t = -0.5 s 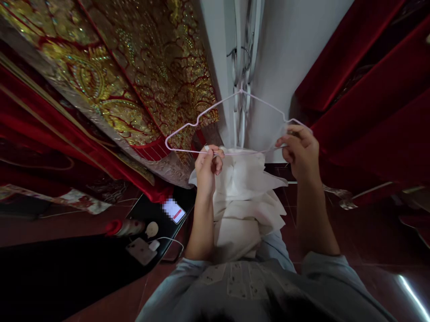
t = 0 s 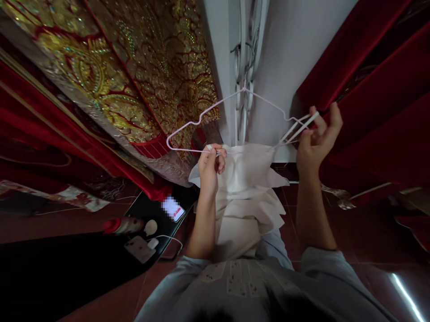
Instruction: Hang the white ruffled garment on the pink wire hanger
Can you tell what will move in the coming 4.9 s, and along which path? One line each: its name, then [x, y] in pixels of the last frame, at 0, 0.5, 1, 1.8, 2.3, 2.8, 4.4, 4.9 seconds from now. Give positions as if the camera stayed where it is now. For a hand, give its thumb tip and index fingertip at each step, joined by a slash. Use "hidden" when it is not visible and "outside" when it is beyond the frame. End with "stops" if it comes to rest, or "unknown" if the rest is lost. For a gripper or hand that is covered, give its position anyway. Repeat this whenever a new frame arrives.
left hand: [217, 148]/[220, 150] [222, 150]/[223, 149] [174, 150]/[169, 144] [197, 133]/[186, 126] [200, 144]/[201, 145] [199, 142]/[201, 145] [202, 146]/[210, 150] [199, 144]/[204, 150]

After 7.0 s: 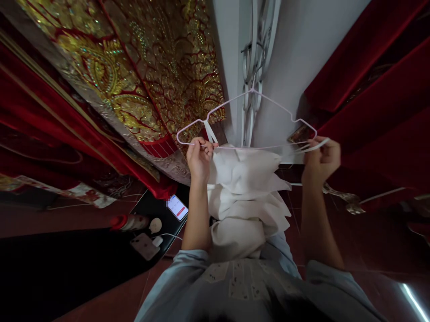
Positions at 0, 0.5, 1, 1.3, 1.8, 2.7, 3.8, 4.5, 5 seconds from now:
left hand: [198, 135]/[202, 144] [196, 133]/[200, 145] [227, 156]/[227, 155] [171, 133]/[176, 126] [195, 135]/[199, 151] [199, 135]/[202, 152] [204, 128]/[197, 129] [206, 143]/[204, 150] [214, 152]/[218, 153]
right hand: [308, 143]/[311, 141] [304, 128]/[307, 125] [256, 163]/[256, 152] [257, 163]/[257, 151] [269, 159]/[271, 146] [289, 140]/[298, 121] [267, 158]/[268, 152] [291, 133]/[303, 127] [253, 171]/[254, 155]

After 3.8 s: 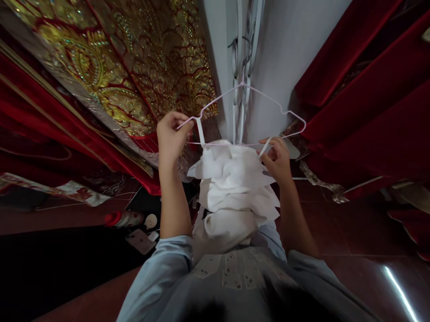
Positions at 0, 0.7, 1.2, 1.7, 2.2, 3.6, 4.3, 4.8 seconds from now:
left hand: [195, 122]/[188, 123] [197, 137]/[195, 144] [205, 146]/[209, 147] [154, 127]/[153, 120] [190, 132]/[197, 141] [182, 136]/[169, 124] [192, 133]/[203, 144] [189, 126]/[195, 144]
right hand: [257, 151]/[258, 145] [279, 127]/[290, 121] [244, 163]/[245, 149] [247, 157]/[248, 146] [275, 139]/[276, 131] [249, 152]/[252, 144] [251, 153]/[251, 146] [283, 131]/[290, 123]

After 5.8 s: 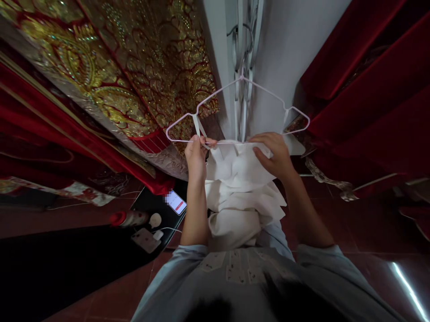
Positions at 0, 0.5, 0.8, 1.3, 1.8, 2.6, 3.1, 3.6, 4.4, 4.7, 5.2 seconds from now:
left hand: [196, 130]/[203, 145] [158, 127]/[177, 126] [199, 137]/[202, 138] [209, 136]/[212, 146] [209, 136]/[211, 145] [178, 142]/[170, 135] [188, 125]/[186, 127] [186, 137]/[190, 139] [195, 139]/[198, 142] [200, 143]/[207, 148] [181, 135]/[180, 130]
right hand: [254, 149]/[248, 146] [250, 152]/[245, 144] [250, 154]/[246, 143] [282, 121]/[281, 124] [320, 107]/[322, 123] [270, 146]/[268, 132] [271, 143]/[270, 129] [313, 125]/[318, 120] [291, 128]/[299, 117] [249, 157]/[250, 141] [252, 156]/[251, 141]

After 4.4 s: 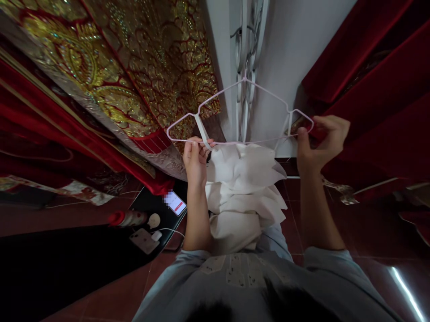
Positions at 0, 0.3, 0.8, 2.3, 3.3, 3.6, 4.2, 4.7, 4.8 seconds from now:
left hand: [196, 139]/[199, 143] [201, 144]/[208, 149] [182, 136]/[181, 131] [179, 147]/[175, 140] [193, 139]/[199, 145] [193, 137]/[198, 146] [198, 144]/[203, 147] [149, 135]/[157, 126] [157, 139]/[160, 132]
right hand: [292, 131]/[301, 119] [250, 159]/[251, 143] [253, 157]/[252, 143] [267, 145]/[269, 137] unknown

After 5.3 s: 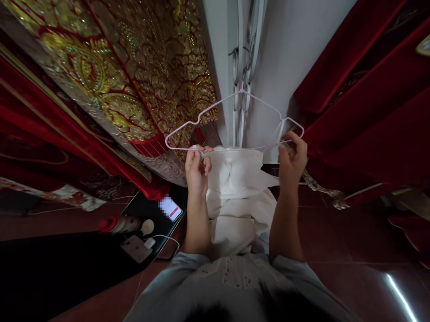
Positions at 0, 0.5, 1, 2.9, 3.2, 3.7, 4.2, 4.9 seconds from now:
left hand: [202, 148]/[202, 152] [204, 147]/[203, 151] [209, 149]/[209, 152] [186, 142]/[190, 147] [186, 142]/[190, 147] [191, 146]/[197, 146] [163, 139]/[174, 132] [197, 143]/[203, 150]
right hand: [277, 148]/[281, 136] [285, 125]/[289, 111] [265, 156]/[265, 144] [282, 130]/[284, 123] [284, 130]/[283, 122] [238, 163]/[237, 152] [243, 162]/[241, 151] [258, 153]/[262, 154]

